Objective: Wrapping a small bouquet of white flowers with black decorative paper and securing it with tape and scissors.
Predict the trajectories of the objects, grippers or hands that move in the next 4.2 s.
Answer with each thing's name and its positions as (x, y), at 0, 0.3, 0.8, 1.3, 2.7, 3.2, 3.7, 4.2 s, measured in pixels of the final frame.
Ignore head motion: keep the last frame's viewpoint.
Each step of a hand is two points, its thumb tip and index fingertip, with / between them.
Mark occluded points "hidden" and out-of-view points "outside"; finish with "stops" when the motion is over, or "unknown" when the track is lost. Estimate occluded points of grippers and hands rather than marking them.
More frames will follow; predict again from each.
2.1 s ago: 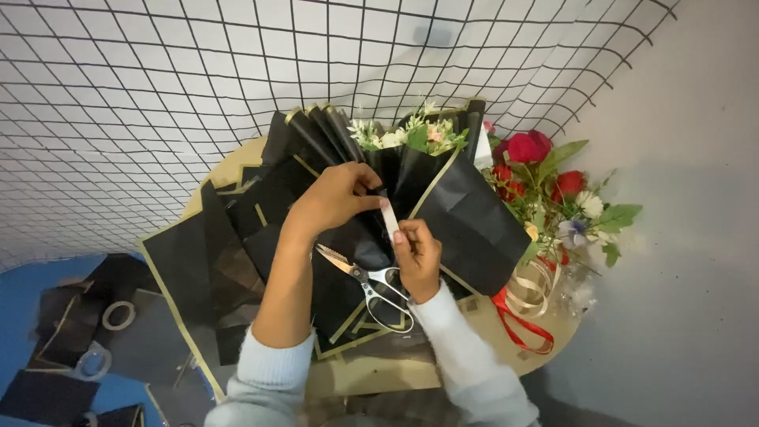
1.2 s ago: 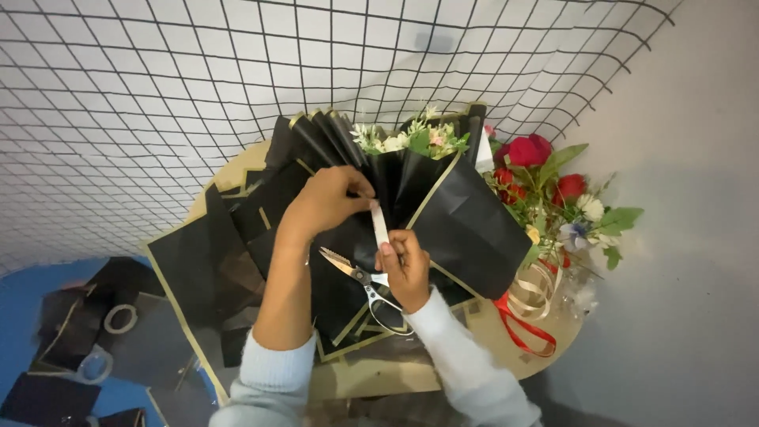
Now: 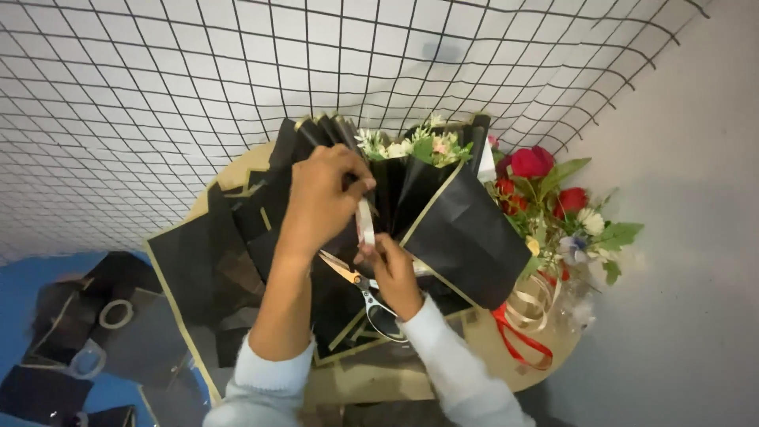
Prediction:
roll of clear tape: (365, 225) (357, 238) (368, 252) (356, 258) (358, 272) (361, 270) (366, 274) (377, 265)
silver scissors: (368, 293) (368, 293) (370, 290) (422, 326) (435, 245) (445, 248) (433, 253) (440, 244)
left hand: (371, 187)/(368, 188) (369, 188)/(371, 190) (372, 167)/(398, 198) (376, 185)/(392, 215) (381, 257)/(389, 215) (371, 238)/(399, 200) (376, 234)/(400, 195) (385, 242)/(408, 179)
right hand: (364, 247)/(359, 248) (359, 243)/(357, 252) (380, 321)/(388, 288) (424, 391)/(439, 338) (464, 264)/(451, 247) (447, 288)/(467, 256) (449, 272)/(444, 251) (443, 270)/(460, 263)

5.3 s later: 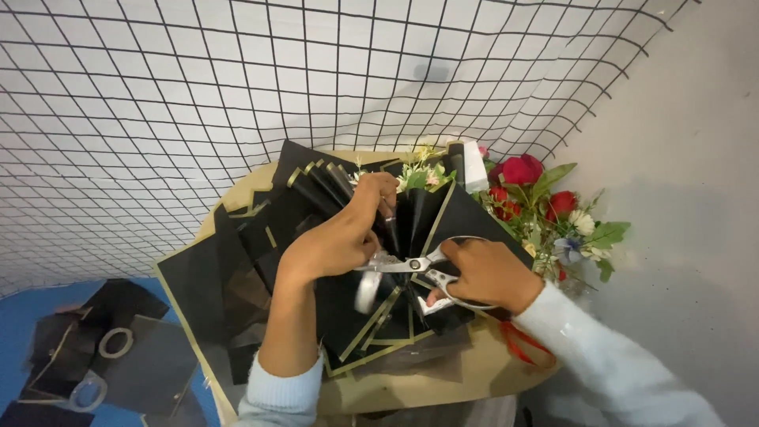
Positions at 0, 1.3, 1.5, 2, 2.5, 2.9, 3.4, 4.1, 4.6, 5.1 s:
roll of clear tape: (368, 291) (302, 259) stops
silver scissors: (427, 268) (338, 302) stops
piece of clear tape: hidden (392, 212) (393, 204) (361, 249) (297, 261) (295, 261) (308, 265) stops
piece of clear tape: hidden hidden hidden hidden hidden hidden hidden (424, 190) (327, 296) (312, 289)
left hand: (372, 240)/(391, 210) (272, 173)/(323, 129) (302, 168)/(342, 128) (209, 161)/(220, 130) (226, 161)/(229, 126) (228, 160)/(235, 123) (242, 151)/(254, 118) (354, 153)/(398, 140) (252, 153)/(278, 119) (246, 153)/(273, 125)
right hand: (426, 301)/(447, 260) (411, 191)/(394, 204) (398, 206)/(398, 215) (371, 254)/(376, 257) (316, 285)/(324, 279) (311, 280)/(328, 281) (341, 271)/(370, 279) (421, 193)/(429, 198) (323, 309)/(335, 301) (316, 299)/(326, 295)

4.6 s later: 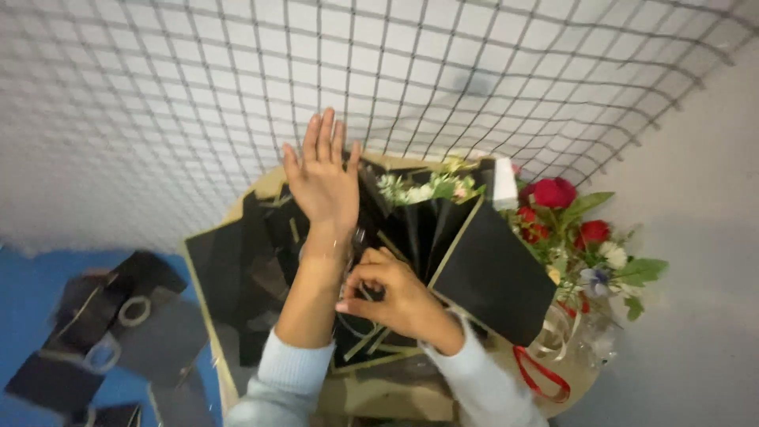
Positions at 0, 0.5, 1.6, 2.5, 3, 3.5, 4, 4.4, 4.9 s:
black gold-edged wrapping sheet: (495, 270) (495, 270) (495, 270) (495, 270) (495, 270) (495, 270) (495, 270) (497, 280) (521, 232)
piece of clear tape: (342, 295) (328, 287) hidden (329, 286) (329, 286) (329, 286) (329, 286) (329, 286) hidden
piece of clear tape: hidden hidden (447, 197) (379, 281) (333, 304) (322, 305) (327, 298) (327, 298) hidden
left hand: (287, 147)/(315, 118) (282, 147)/(311, 122) (421, 174)/(447, 191) (345, 146)/(359, 132) (340, 149)/(349, 132) (347, 150)/(355, 132) (338, 152)/(347, 135) (375, 159)/(395, 151) (450, 239)/(447, 186)
right hand: (337, 308)/(349, 302) (331, 298)/(340, 294) (447, 208)/(454, 190) (379, 284)/(384, 284) (335, 308)/(340, 305) (331, 308)/(353, 311) (437, 250)/(445, 255) (503, 266)/(521, 248) (526, 222)/(525, 217)

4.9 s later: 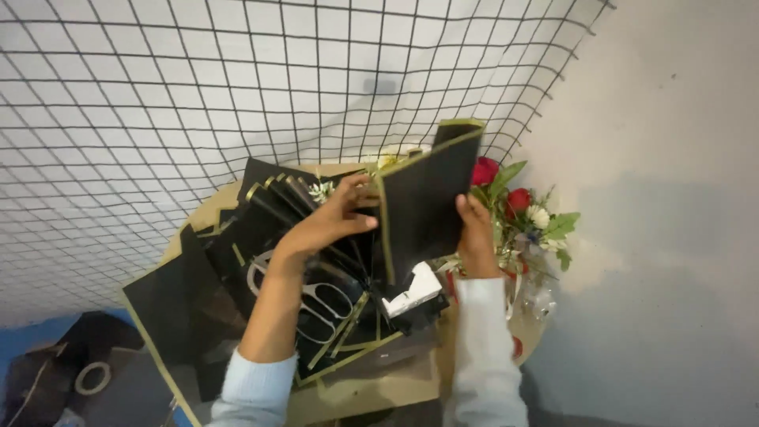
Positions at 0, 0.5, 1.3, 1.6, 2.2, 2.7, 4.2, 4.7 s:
black gold-edged wrapping sheet: (428, 202) (375, 236) (371, 174) (387, 174) (421, 205) (421, 222) (419, 220) (437, 218)
left hand: (381, 223)/(372, 176) (384, 197)/(369, 175) (358, 199)/(352, 162) (338, 202)/(335, 169) (354, 235)/(370, 224) (392, 245)/(412, 204) (405, 220)/(412, 212) (443, 247)/(440, 219)
right hand: (456, 196)/(455, 193) (404, 216)/(421, 188) (422, 222)/(448, 184) (448, 216)/(447, 209) (473, 210)/(466, 212) (462, 207)/(445, 185) (439, 227)/(445, 210) (459, 230)/(470, 229)

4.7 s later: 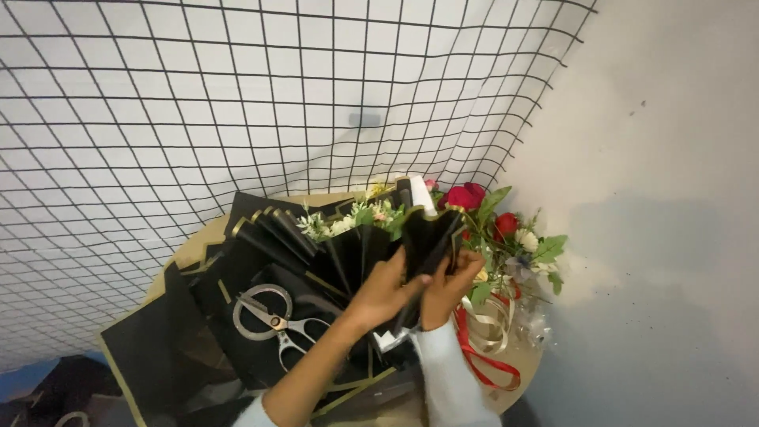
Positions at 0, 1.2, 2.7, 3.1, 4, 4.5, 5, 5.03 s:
black gold-edged wrapping sheet: (425, 249) (392, 239) (392, 231) (392, 232) (389, 260) (381, 261) stops
left hand: (433, 276)/(429, 247) (387, 251)/(381, 239) (388, 245)/(385, 237) (394, 251)/(389, 245) (356, 276)/(354, 258) (374, 299)/(380, 294) (374, 313)/(374, 317) (371, 313)/(371, 317)
right hand: (449, 257)/(460, 256) (407, 249)/(424, 252) (410, 251)/(430, 234) (418, 253)/(423, 232) (387, 271)/(400, 265) (391, 281)/(404, 266) stops

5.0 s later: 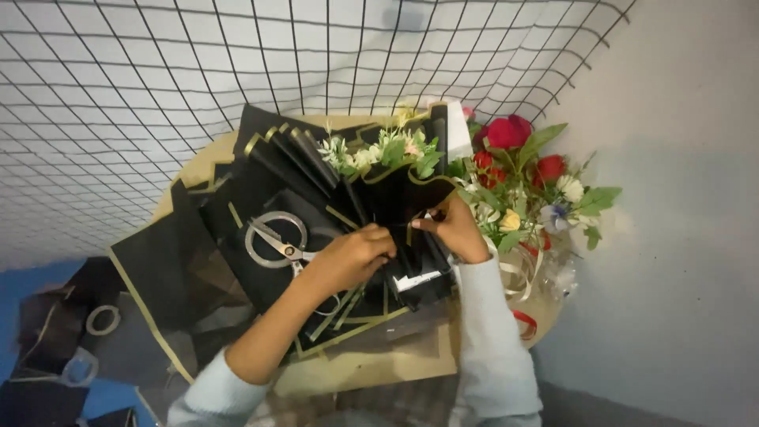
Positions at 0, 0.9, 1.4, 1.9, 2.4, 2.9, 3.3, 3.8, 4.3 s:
left hand: (387, 258)/(386, 261) (376, 260)/(374, 266) (380, 262)/(365, 267) (376, 258)/(367, 257) (412, 243)/(419, 238) (408, 240)/(411, 239) (405, 245)/(409, 238) (398, 244)/(407, 236) (406, 249)/(407, 241)
right hand: (412, 223)/(426, 211) (407, 226)/(421, 214) (407, 228)/(416, 210) (410, 227)/(416, 201) (408, 222)/(416, 203) (413, 214)/(435, 187) (429, 205)/(446, 186) (364, 308)/(360, 288) (351, 290)/(345, 266)

